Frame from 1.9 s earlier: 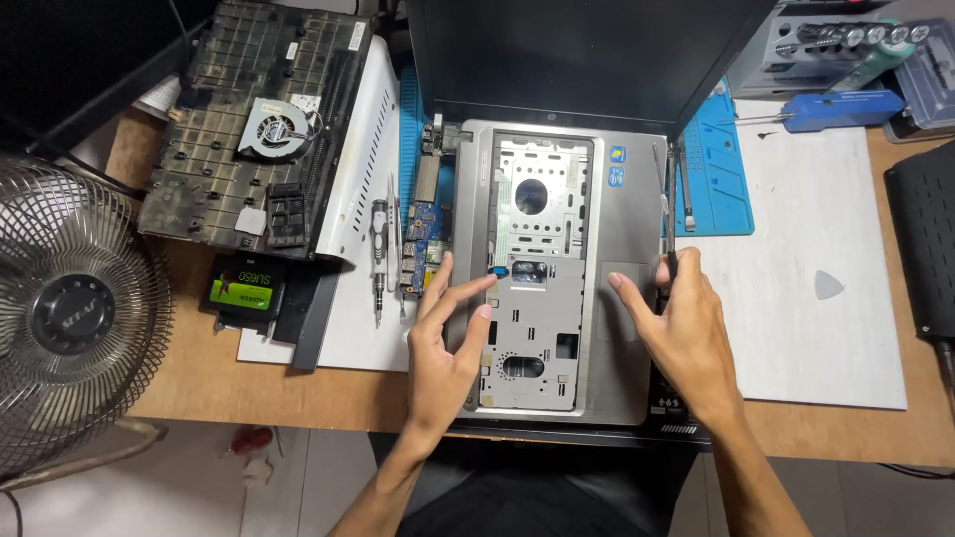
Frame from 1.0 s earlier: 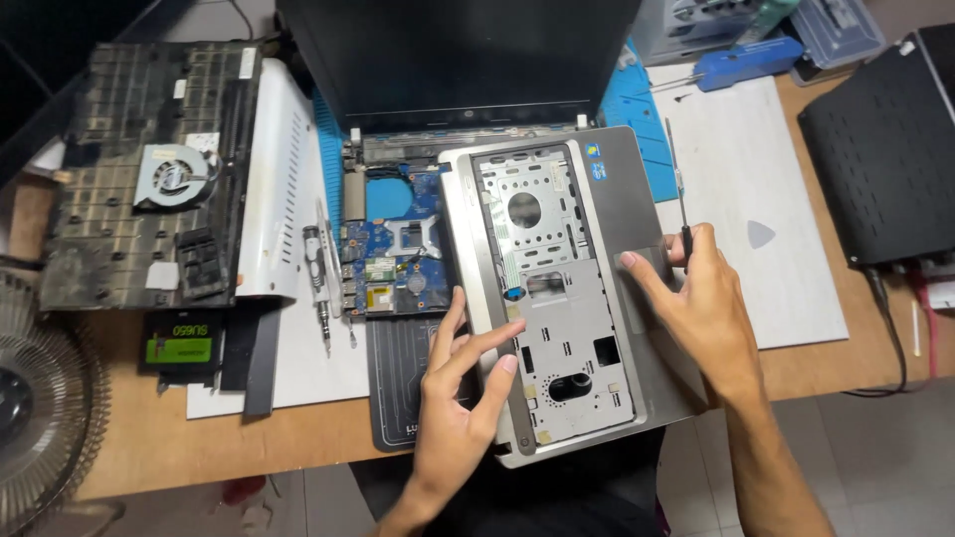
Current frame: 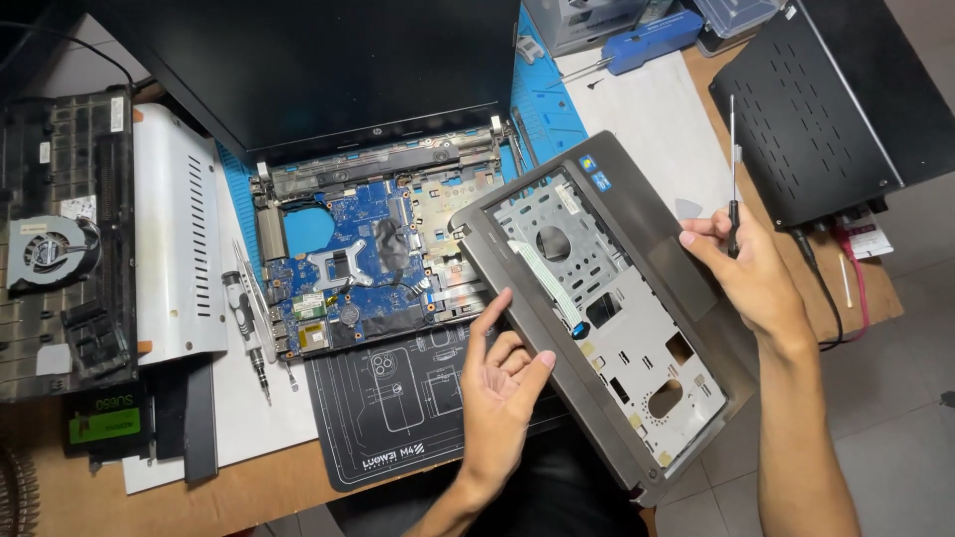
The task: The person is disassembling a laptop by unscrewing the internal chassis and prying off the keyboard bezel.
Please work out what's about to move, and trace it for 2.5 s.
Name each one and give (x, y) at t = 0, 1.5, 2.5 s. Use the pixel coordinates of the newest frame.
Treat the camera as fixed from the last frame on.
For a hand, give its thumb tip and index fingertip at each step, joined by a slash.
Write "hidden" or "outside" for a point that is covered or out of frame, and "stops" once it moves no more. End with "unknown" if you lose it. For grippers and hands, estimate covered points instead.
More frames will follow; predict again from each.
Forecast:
gray laptop palmrest bezel: (612, 310) (674, 240) (672, 203)
black-handled screwdriver: (734, 182) (855, 143) (774, 175)
gray triangular pry pick: (688, 210) (752, 204) (701, 225)
left hand: (551, 356)/(508, 291) (620, 246)/(602, 240) (614, 205)/(572, 182)
right hand: (688, 233)/(722, 240) (763, 195)/(802, 213) (712, 218)/(741, 233)

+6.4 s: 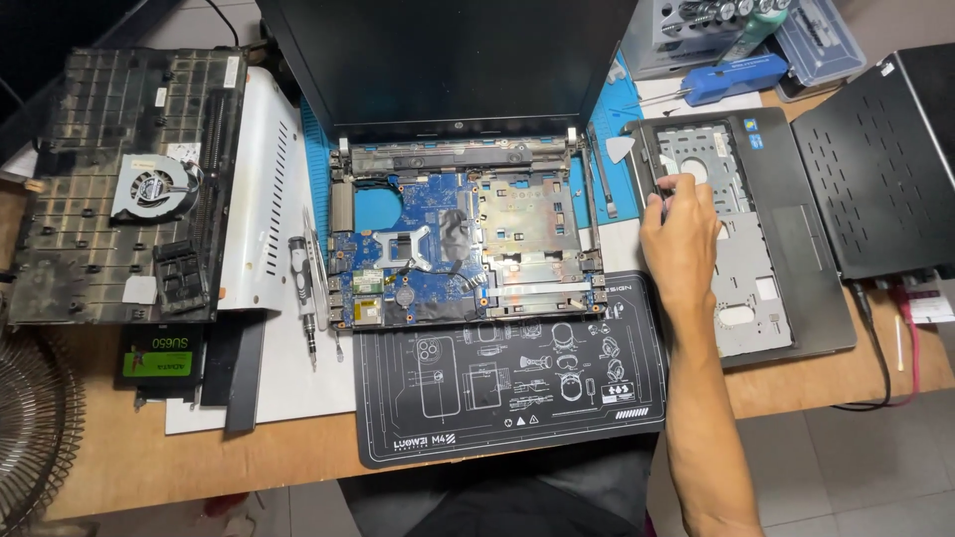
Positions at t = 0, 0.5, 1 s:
black-handled screwdriver: (652, 176) (637, 183) (632, 189)
right hand: (658, 199)/(663, 185) (632, 218)/(639, 203) (616, 203)/(631, 198)

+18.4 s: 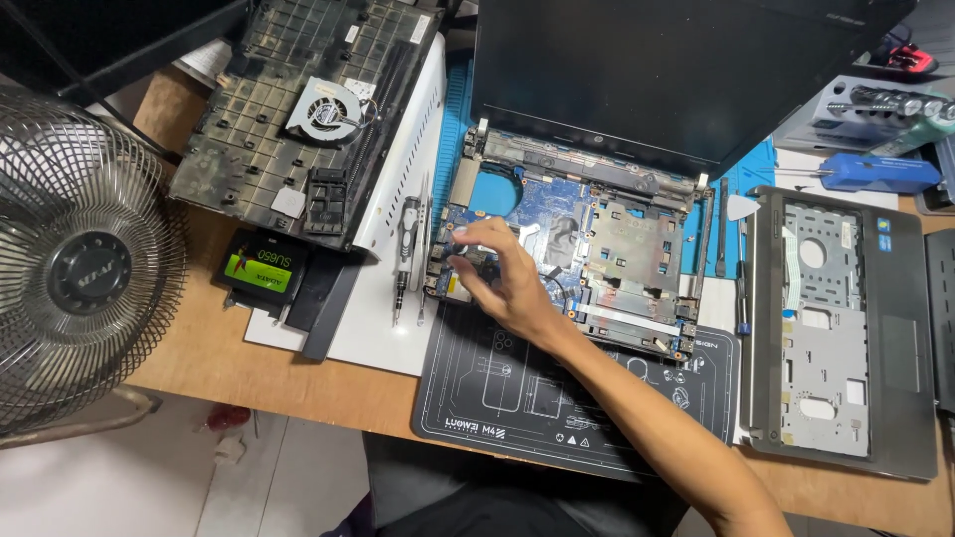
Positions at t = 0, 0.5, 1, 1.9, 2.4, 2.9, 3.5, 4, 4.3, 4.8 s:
right hand: (461, 260)/(459, 233) (461, 261)/(461, 235) (462, 266)/(462, 229) (455, 266)/(455, 234) (461, 260)/(461, 228) (460, 262)/(458, 234) (460, 259)/(460, 228) (457, 260)/(457, 229) (461, 259)/(462, 227) (463, 258)/(475, 221)

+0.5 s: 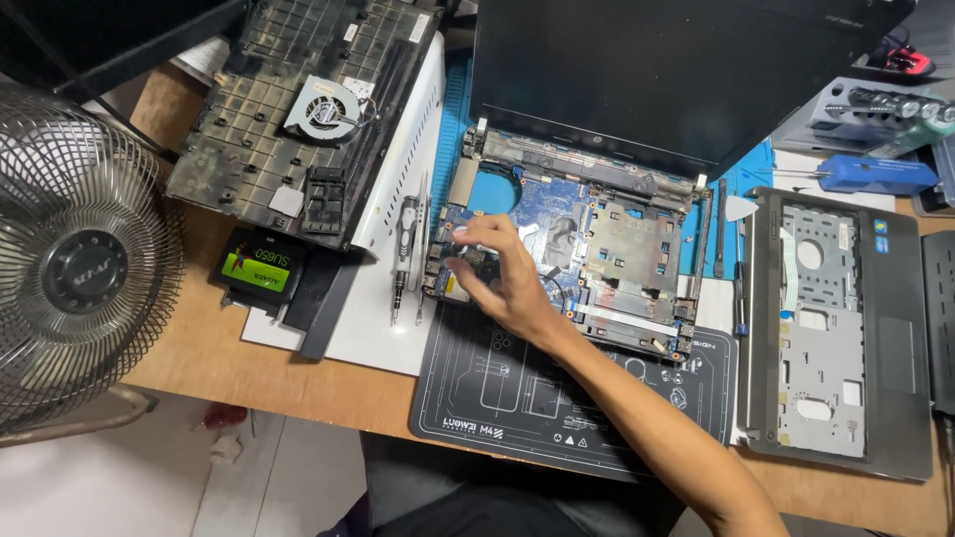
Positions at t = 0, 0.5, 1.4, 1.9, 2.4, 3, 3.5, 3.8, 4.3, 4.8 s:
right hand: (461, 262)/(461, 235) (463, 266)/(462, 230) (456, 267)/(455, 235) (462, 260)/(461, 229) (460, 263)/(459, 235) (460, 259)/(460, 228) (457, 261)/(457, 229) (461, 259)/(462, 228) (463, 259)/(476, 222) (455, 266)/(476, 225)

